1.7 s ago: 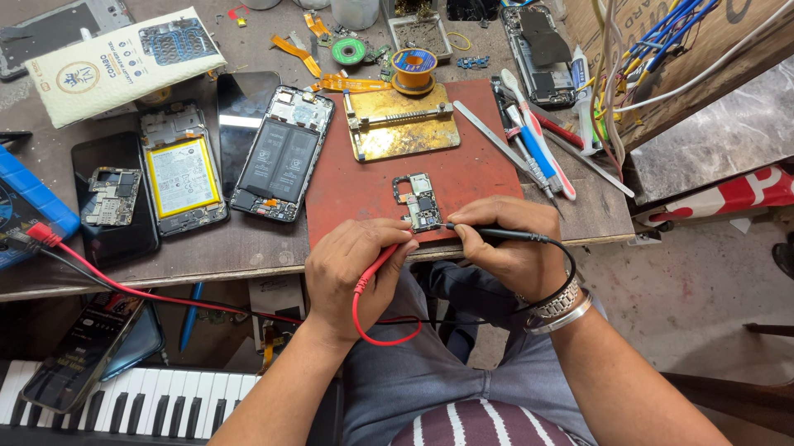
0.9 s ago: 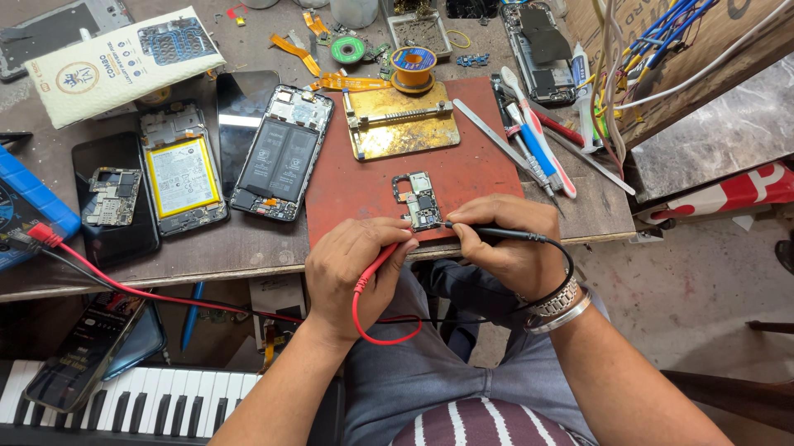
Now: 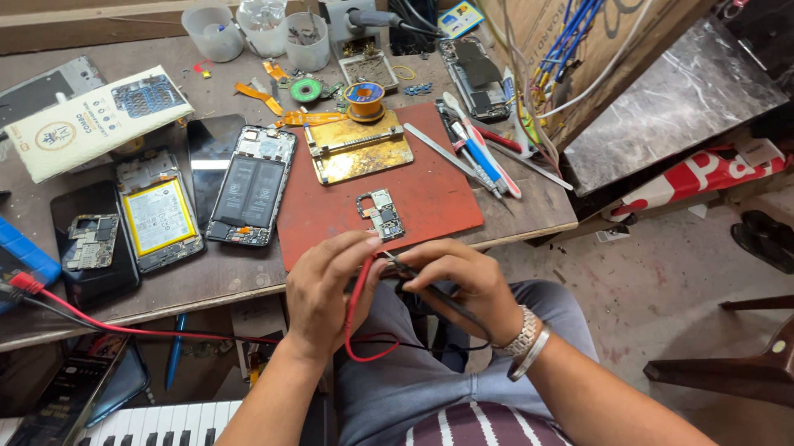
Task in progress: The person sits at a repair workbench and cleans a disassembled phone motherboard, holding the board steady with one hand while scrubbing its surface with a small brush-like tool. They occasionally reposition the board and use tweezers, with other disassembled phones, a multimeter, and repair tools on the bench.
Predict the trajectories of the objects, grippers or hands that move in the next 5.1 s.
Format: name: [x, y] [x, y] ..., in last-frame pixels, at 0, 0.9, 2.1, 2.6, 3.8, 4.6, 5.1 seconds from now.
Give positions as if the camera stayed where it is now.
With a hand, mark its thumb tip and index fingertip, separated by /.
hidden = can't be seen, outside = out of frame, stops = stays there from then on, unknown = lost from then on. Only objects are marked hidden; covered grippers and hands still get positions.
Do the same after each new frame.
metal tweezers with a taped-on blade: [471, 136] [471, 136] [471, 136] [474, 78] [432, 274] [461, 264] [442, 278]
red multimeter probe: [362, 275] [343, 300] [337, 302] [336, 301] [326, 317] [333, 316] [345, 310]
black multimeter probe: [419, 282] [376, 297] [372, 294] [371, 294] [340, 321] [347, 315] [356, 309]
left hand: [382, 261]/[376, 242] [354, 268]/[369, 247] [351, 266]/[363, 251] [352, 267]/[364, 252] [364, 284]/[351, 278] [364, 277]/[354, 268] [368, 263]/[368, 246]
right hand: [413, 292]/[415, 281] [527, 172]/[520, 155] [493, 135]/[496, 137] [486, 98]/[493, 85] [400, 278]/[410, 271] [434, 264]/[442, 253] [419, 270]/[425, 261]

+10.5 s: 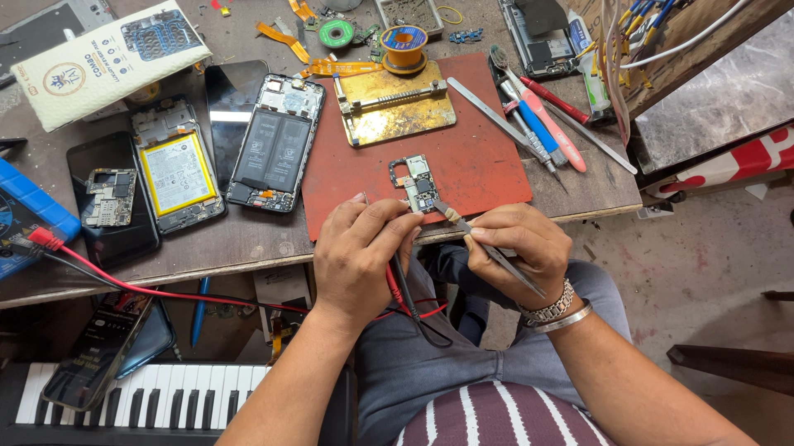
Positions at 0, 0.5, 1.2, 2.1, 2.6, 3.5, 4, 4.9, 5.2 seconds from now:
metal tweezers with a taped-on blade: [488, 250] [487, 249] [489, 251] [489, 250] [489, 248] [509, 309] [540, 401] [522, 322] [514, 339]
red multimeter probe: [390, 278] [389, 278] [389, 278] [389, 278] [390, 277] [394, 314] [430, 383] [406, 343] [402, 333]
black multimeter probe: [399, 278] [400, 278] [400, 278] [400, 278] [400, 277] [412, 314] [446, 383] [419, 343] [415, 333]
left hand: [411, 227]/[417, 213] [411, 227]/[417, 213] [412, 227]/[419, 213] [413, 226]/[417, 212] [413, 225]/[417, 211] [434, 276]/[433, 266] [459, 348]/[458, 349] [450, 305]/[451, 295] [441, 302]/[439, 298]
right hand: [470, 238]/[477, 232] [470, 238]/[478, 232] [471, 238]/[478, 232] [470, 238]/[478, 230] [471, 236]/[479, 230] [485, 303]/[498, 297] [515, 388]/[532, 393] [501, 321]/[513, 313] [489, 332]/[503, 328]

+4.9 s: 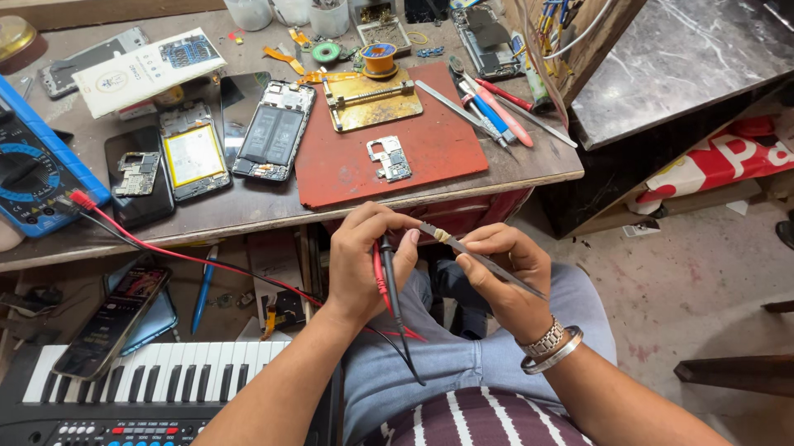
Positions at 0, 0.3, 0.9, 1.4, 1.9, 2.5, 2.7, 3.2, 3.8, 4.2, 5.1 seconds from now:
metal tweezers with a taped-on blade: [481, 260] [474, 270] [469, 271] [481, 246] [469, 188] [460, 181] [462, 180] [480, 145] [464, 141] stops
red multimeter probe: [377, 269] [375, 266] [379, 265] [355, 257] [354, 241] [412, 257] [421, 255] hidden hidden hidden hidden
black multimeter probe: [388, 269] [386, 266] [393, 268] [363, 257] [379, 243] [418, 231] hidden hidden hidden hidden hidden
left hand: [412, 234]/[413, 226] [407, 237]/[405, 234] [398, 241]/[393, 235] [394, 222]/[363, 217] [384, 212]/[377, 200] [408, 252]/[424, 236] [416, 264]/[439, 236] [391, 177]/[381, 142] [397, 172]/[379, 135] stops
right hand: [464, 262]/[473, 252] [453, 269]/[462, 259] [450, 272]/[458, 262] [464, 247]/[472, 238] [449, 188]/[450, 172] [441, 176]/[444, 165] [444, 176]/[447, 161] [458, 154]/[458, 143] [438, 161]/[440, 152] stops

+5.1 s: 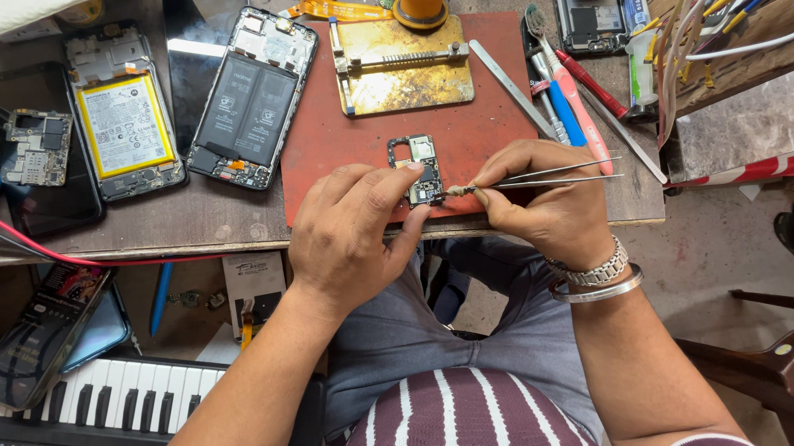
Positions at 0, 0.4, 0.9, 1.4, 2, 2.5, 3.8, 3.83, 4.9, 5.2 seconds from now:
metal tweezers with a taped-on blade: [528, 180] [528, 180] [529, 180] [529, 178] [527, 177] [527, 177] [523, 175] [523, 175] [523, 166] [518, 205]
left hand: [422, 206]/[415, 165] [422, 205]/[415, 164] [421, 206]/[415, 163] [423, 205]/[416, 162] [422, 205]/[415, 164] [422, 206]/[415, 165] [421, 205]/[414, 162] [421, 205]/[414, 162] [417, 202]/[406, 161] [419, 217]/[410, 215]
right hand: [484, 193]/[487, 183] [486, 194]/[487, 182] [483, 195]/[485, 184] [481, 195]/[484, 184] [483, 192]/[488, 179] [480, 191]/[486, 178] [476, 188]/[485, 175] [476, 188]/[485, 174] [482, 179]/[490, 163] [476, 219]/[480, 205]

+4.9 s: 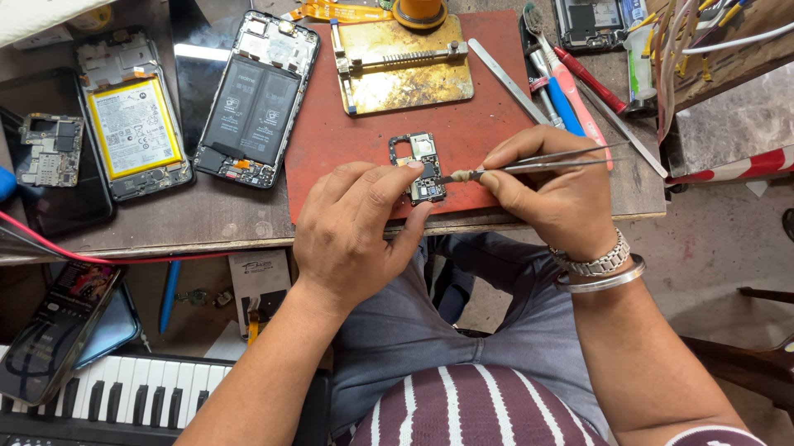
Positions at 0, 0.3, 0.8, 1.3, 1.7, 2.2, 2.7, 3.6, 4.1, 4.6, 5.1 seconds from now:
metal tweezers with a taped-on blade: [527, 166] [523, 203] [565, 165] [507, 212] [532, 193] [508, 196] [490, 238] [482, 242] stops
left hand: [425, 201]/[415, 161] [427, 216]/[419, 214] [424, 222]/[407, 226] [425, 207]/[411, 184] [399, 189]/[395, 164] [420, 202]/[400, 148] [412, 203]/[399, 146] [400, 200]/[406, 171] stops
right hand: [487, 179]/[495, 163] [482, 217]/[486, 203] [523, 162]/[534, 149] [484, 208]/[492, 193] [490, 193]/[501, 176] [496, 213]/[489, 171] [474, 234]/[481, 217] [466, 233]/[473, 230] stops

